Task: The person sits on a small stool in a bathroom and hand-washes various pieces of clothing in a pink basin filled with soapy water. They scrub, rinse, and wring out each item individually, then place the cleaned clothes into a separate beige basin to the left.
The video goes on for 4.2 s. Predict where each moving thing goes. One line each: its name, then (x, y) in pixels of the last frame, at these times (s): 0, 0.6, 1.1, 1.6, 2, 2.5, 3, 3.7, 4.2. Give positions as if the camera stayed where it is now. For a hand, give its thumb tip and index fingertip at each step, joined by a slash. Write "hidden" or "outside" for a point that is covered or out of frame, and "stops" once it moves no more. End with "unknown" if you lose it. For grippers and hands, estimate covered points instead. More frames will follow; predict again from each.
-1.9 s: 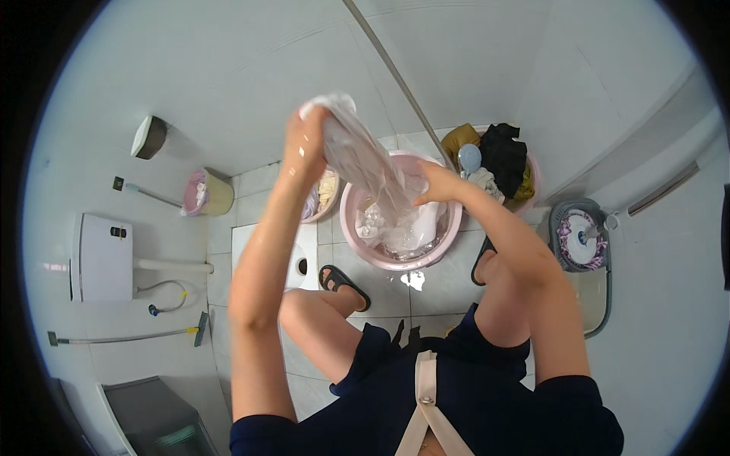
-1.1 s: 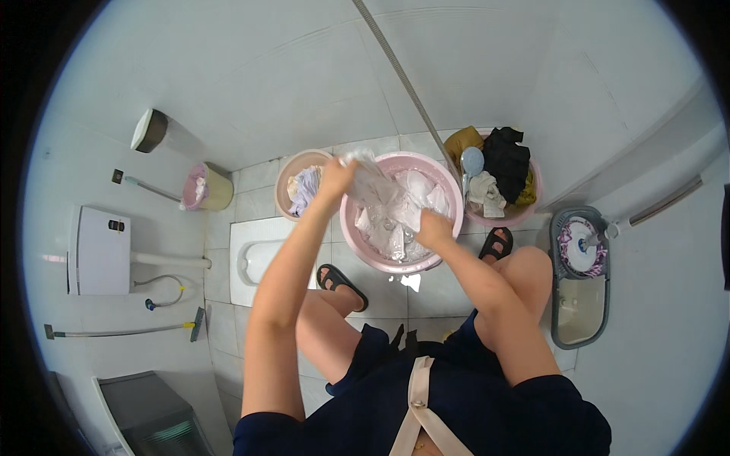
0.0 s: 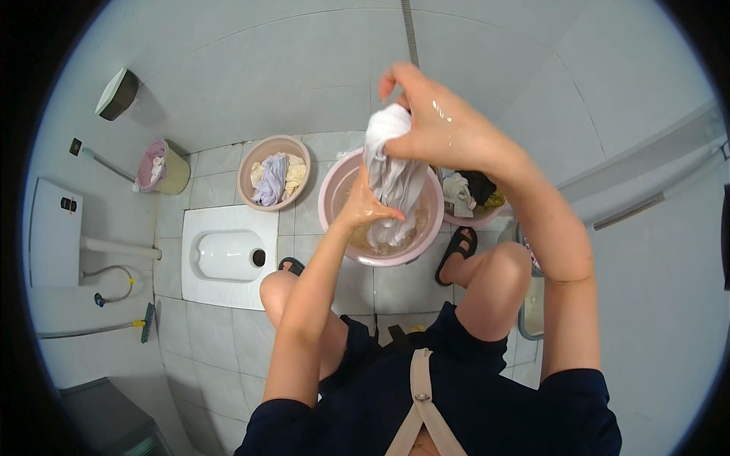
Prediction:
white garment: (392, 177) (392, 165) (380, 181) (387, 198) (386, 204) (385, 189) (380, 190) (366, 206) (373, 195)
left hand: (402, 221)/(376, 155) (350, 167)/(341, 160) (372, 159)/(370, 150) (356, 229)/(362, 212) (350, 194)/(353, 182) (390, 232)/(402, 220) (381, 230)/(401, 215) (339, 189)/(360, 173) (408, 206)/(420, 194)
right hand: (391, 144)/(389, 97) (471, 143)/(468, 136) (434, 201)/(402, 191) (437, 169)/(404, 162) (413, 168)/(399, 161) (382, 164)/(380, 166) (392, 163)/(391, 153) (401, 215)/(414, 193) (402, 149)/(389, 153)

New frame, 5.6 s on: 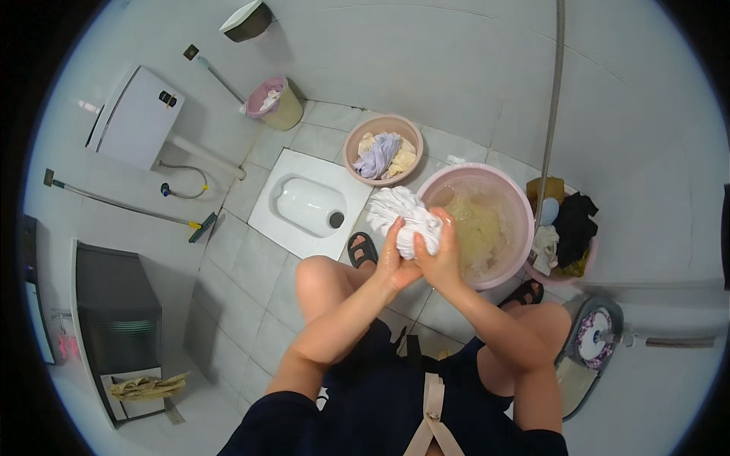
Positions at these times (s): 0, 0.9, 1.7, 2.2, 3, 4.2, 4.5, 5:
white garment: (404, 219) (386, 139) stops
pale yellow garment: (474, 228) (474, 228) (469, 231) (462, 250) (464, 236) (460, 232) (463, 240) (463, 232)
left hand: (395, 216)/(421, 214) (377, 149)/(369, 163) (458, 252)/(454, 240) (451, 260)/(457, 258) (445, 220)/(446, 202) (448, 227)/(445, 222) (445, 210)/(456, 215) (441, 206)/(454, 215)
right hand: (414, 235)/(430, 210) (487, 233)/(489, 221) (466, 265)/(467, 261) (473, 242)/(473, 239) (478, 229)/(487, 209) (473, 210)/(487, 195) (467, 221)/(475, 213) (440, 225)/(444, 226)

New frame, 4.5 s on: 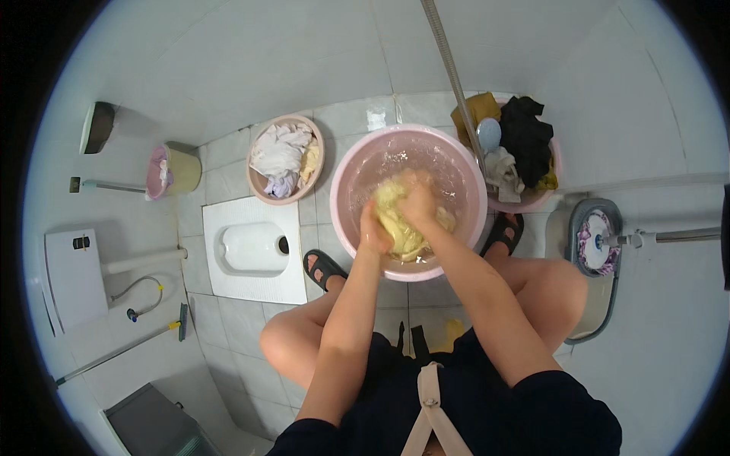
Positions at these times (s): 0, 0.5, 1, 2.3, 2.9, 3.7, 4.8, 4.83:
pale yellow garment: (404, 217) (398, 214) (391, 213) (398, 211) (401, 212) (407, 232) (400, 216) (398, 220)
left hand: (367, 197)/(382, 193) (360, 196)/(380, 195) (368, 195)/(380, 201) (383, 191)/(379, 177) (374, 202)/(375, 201) (377, 195)/(392, 196) (385, 215)/(374, 208) (383, 217)/(373, 210)
right hand: (395, 197)/(400, 183) (365, 228)/(371, 227) (388, 175)/(389, 159) (423, 184)/(423, 172) (397, 191)/(400, 166) (385, 188)/(394, 196) (412, 212)/(413, 203) (411, 210)/(412, 200)

